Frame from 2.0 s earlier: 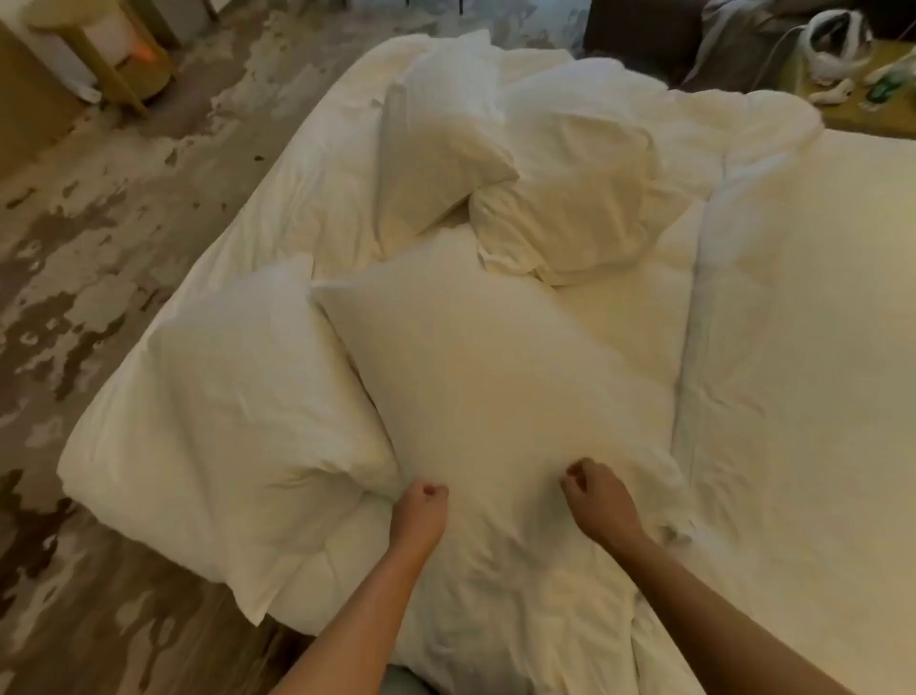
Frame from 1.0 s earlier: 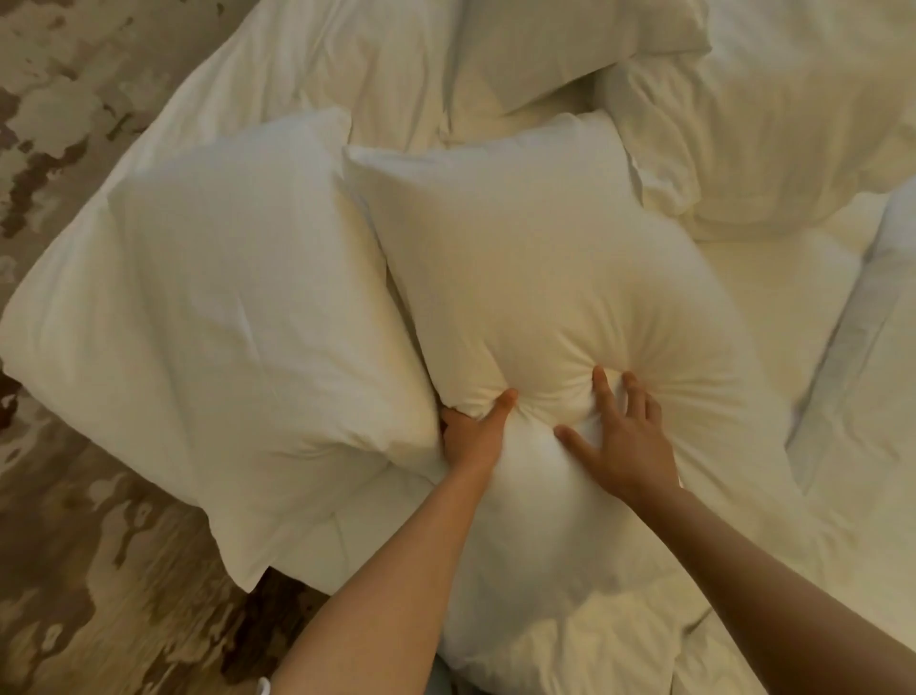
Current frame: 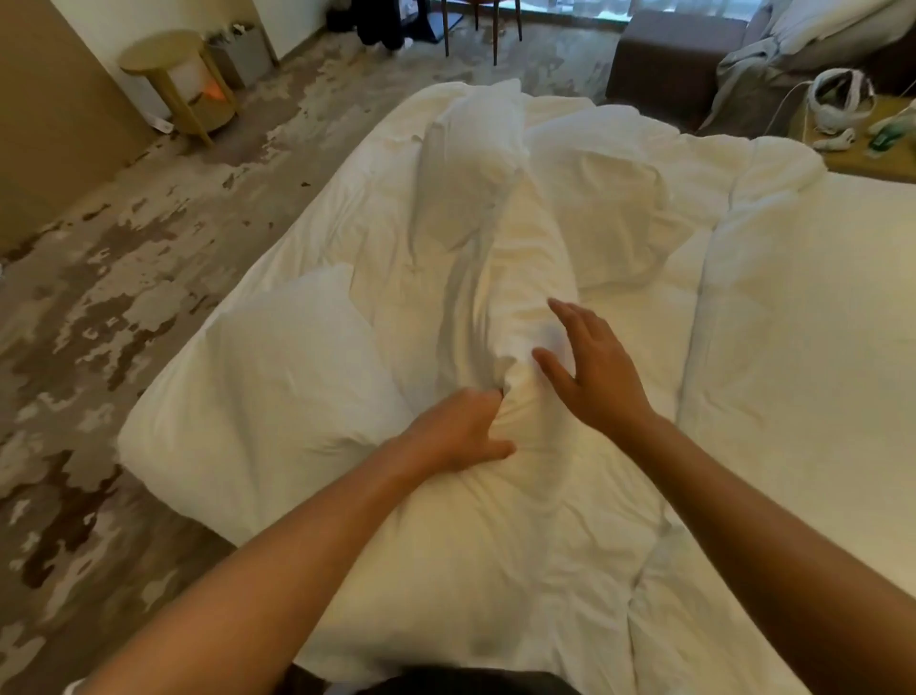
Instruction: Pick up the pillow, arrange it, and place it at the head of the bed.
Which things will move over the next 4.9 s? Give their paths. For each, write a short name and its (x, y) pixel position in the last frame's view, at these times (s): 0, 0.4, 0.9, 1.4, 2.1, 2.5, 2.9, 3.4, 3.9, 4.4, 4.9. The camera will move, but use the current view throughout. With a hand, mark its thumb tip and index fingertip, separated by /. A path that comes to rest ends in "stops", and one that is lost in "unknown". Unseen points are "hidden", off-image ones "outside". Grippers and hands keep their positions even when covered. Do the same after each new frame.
white pillow: (479, 430) (529, 512) (542, 543) (562, 599) (567, 627) (581, 613) (589, 641) (599, 629) (611, 622) (586, 598) (558, 590)
left hand: (516, 447)/(500, 413) (540, 537)/(511, 490) (530, 561)/(496, 550) (521, 510)/(481, 488) (503, 514)/(499, 513) (510, 496)/(508, 504) (530, 509)/(519, 509) (544, 476)/(527, 490) (531, 475)/(513, 494) (525, 459)/(508, 478) (537, 458)/(521, 473)
right hand: (538, 348)/(554, 301) (536, 417)/(565, 449) (579, 465)/(610, 508) (643, 511)/(671, 577) (626, 674)/(672, 648) (655, 615)/(706, 640) (711, 599)/(746, 621) (799, 635)/(807, 643) (789, 602)/(803, 636) (754, 605)/(754, 620) (805, 646)/(779, 663)

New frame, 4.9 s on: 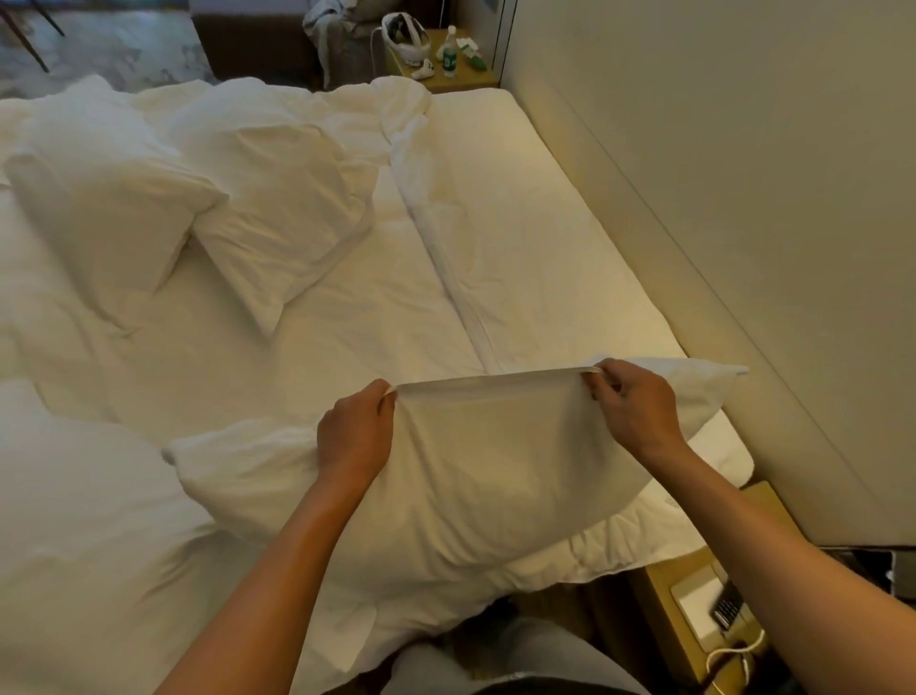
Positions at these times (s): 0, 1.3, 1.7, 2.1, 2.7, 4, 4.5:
white pillow: (465, 466) (613, 423) (608, 419) (597, 393) (582, 396) (716, 348) (700, 342)
left hand: (387, 389)/(384, 412) (629, 368)/(623, 386) (595, 365)/(599, 376) (584, 294)/(574, 308) (566, 296)/(564, 311) (753, 201)/(742, 211) (721, 190)/(711, 201)
right hand: (592, 367)/(589, 388) (785, 388)/(792, 412) (776, 366)/(774, 386) (756, 324)/(752, 340) (741, 325)/(739, 338) outside/(899, 354) (870, 319)/(852, 332)

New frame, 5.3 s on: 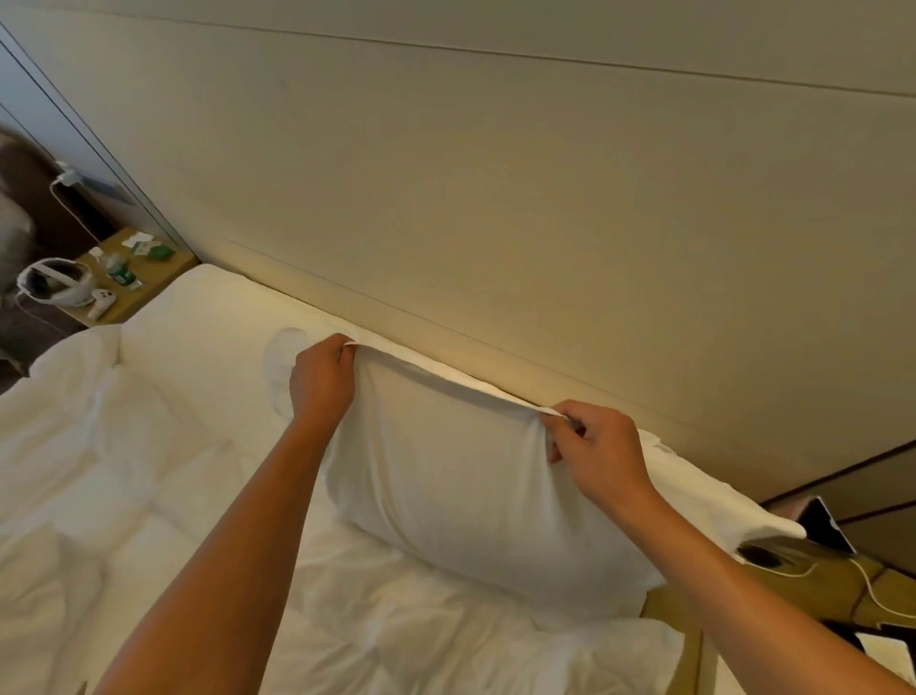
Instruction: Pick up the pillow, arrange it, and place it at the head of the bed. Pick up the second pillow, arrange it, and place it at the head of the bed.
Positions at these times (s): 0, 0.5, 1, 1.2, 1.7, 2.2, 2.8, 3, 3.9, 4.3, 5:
white pillow: (479, 473) (519, 414) (526, 401) (497, 380) stops
left hand: (344, 339)/(353, 345) (436, 292)/(423, 278) (509, 419)/(489, 396) (518, 435)/(499, 419) (544, 606)/(543, 605) outside unknown
right hand: (550, 412)/(546, 440) (583, 319)/(577, 321) (581, 437)/(581, 404) (586, 449)/(585, 416) (657, 623)/(646, 602) outside outside outside outside outside outside

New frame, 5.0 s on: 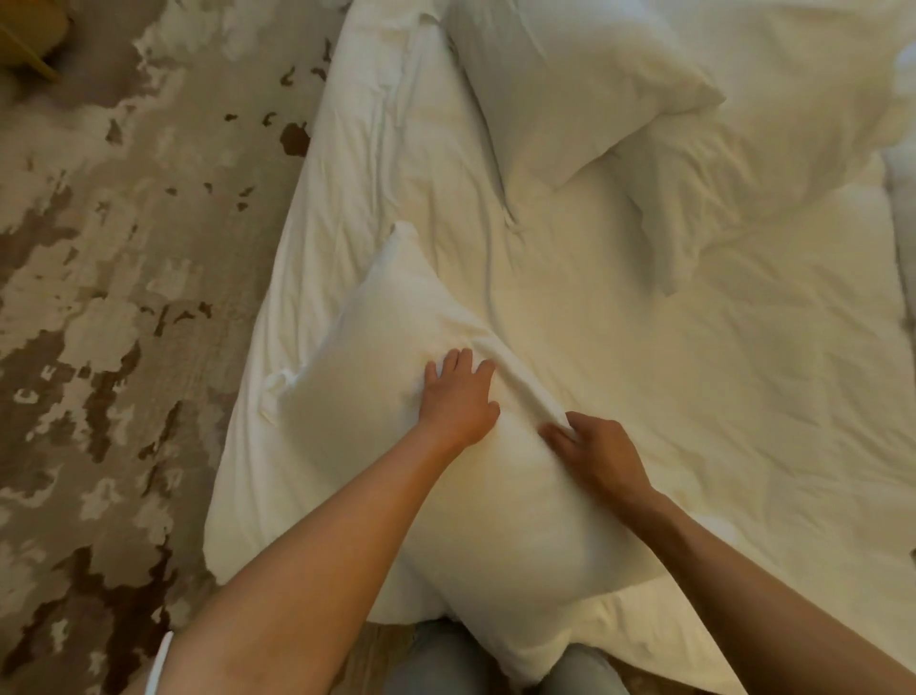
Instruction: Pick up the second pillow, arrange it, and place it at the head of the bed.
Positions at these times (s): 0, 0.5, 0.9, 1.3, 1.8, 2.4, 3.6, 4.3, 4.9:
white pillow: (458, 451) (603, 498) (647, 534) (663, 516) (667, 511) (643, 510) outside outside outside
left hand: (493, 399)/(487, 359) (604, 485)/(599, 456) (617, 491)/(600, 498) (614, 449)/(606, 445) (583, 460)/(578, 459) (575, 444)/(564, 454) outside outside outside
right hand: (548, 424)/(578, 450) (695, 531)/(739, 551) (796, 562)/(799, 565) (833, 526)/(839, 532) (841, 525)/(861, 554) (800, 534)/(814, 562) outside outside outside

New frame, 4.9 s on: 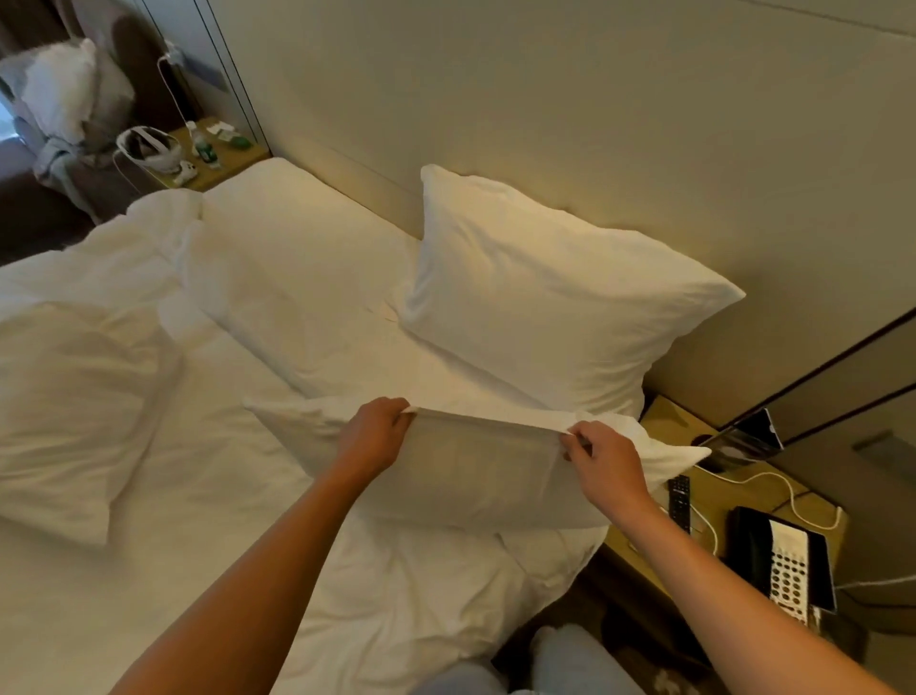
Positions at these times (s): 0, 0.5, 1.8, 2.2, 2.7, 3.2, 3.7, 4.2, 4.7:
white pillow: (479, 463) (467, 441) (467, 443) (463, 431) (507, 359) (500, 360) (474, 313) (460, 325) (463, 329)
left hand: (408, 409)/(408, 419) (396, 401)/(396, 401) (375, 386)/(382, 395) (368, 363)/(374, 378) (430, 260)/(436, 274) (407, 286)/(411, 299) (418, 263)/(406, 243) (420, 340)/(404, 313) (435, 358)/(400, 328)
right hand: (566, 434)/(565, 450) (560, 394)/(564, 413) (561, 406)/(559, 416) (564, 396)/(558, 412) (616, 343)/(608, 365) (564, 354)/(561, 378) (527, 305)/(523, 322) (451, 356)/(475, 323) (471, 309)/(471, 309)

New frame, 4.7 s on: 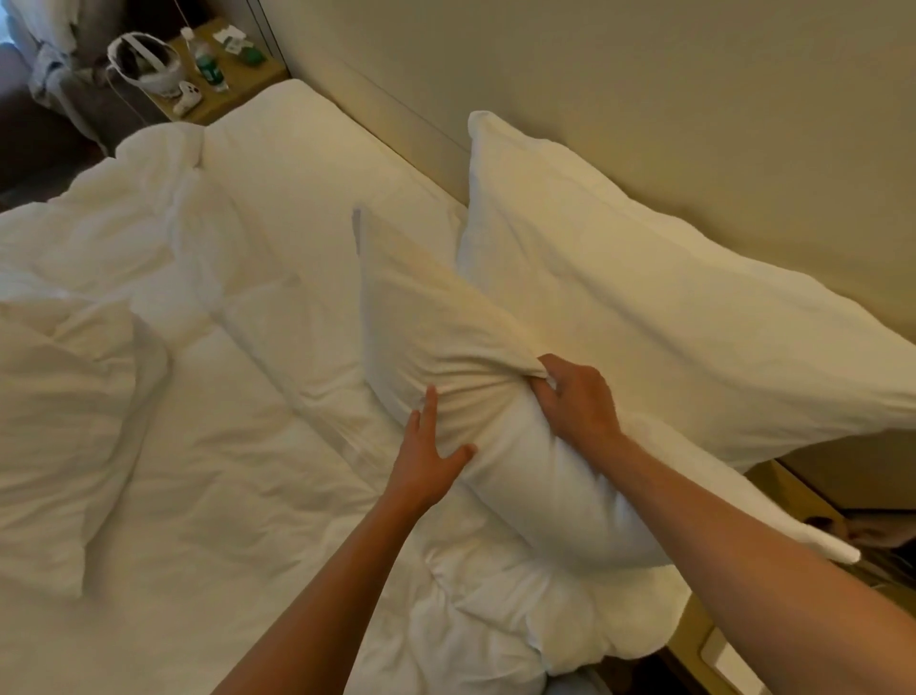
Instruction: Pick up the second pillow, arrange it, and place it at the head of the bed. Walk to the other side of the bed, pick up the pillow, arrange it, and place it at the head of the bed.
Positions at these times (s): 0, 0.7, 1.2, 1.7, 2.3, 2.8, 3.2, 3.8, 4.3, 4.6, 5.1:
white pillow: (522, 423) (567, 352) (538, 378) (532, 404) (576, 395) (579, 418) (590, 492) hidden hidden hidden hidden
left hand: (475, 443)/(428, 386) (579, 371)/(508, 339) (555, 433)/(502, 383) (550, 442)/(465, 380) (599, 451)/(524, 401) (580, 489)/(532, 462) outside outside unknown
right hand: (533, 373)/(532, 367) (599, 311)/(615, 322) (567, 359)/(573, 365) (547, 345)/(551, 359) (613, 388)/(641, 393) (629, 433)/(637, 378) (570, 688)/(561, 662) outside outside unknown

